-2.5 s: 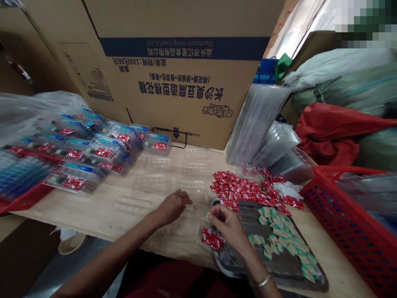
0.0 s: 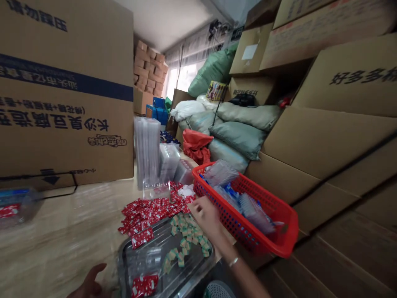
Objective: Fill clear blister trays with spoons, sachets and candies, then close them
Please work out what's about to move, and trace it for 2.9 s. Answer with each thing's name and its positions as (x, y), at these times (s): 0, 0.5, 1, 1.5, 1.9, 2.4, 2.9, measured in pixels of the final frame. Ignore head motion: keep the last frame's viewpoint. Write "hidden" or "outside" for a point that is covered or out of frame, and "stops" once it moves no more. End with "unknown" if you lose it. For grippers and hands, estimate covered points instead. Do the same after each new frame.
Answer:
clear blister tray with red sachets: (140, 274) (141, 282) (129, 272) (110, 295) outside outside outside
blue plastic spoon: hidden hidden (229, 180) (112, 265) (98, 278) (91, 291) outside

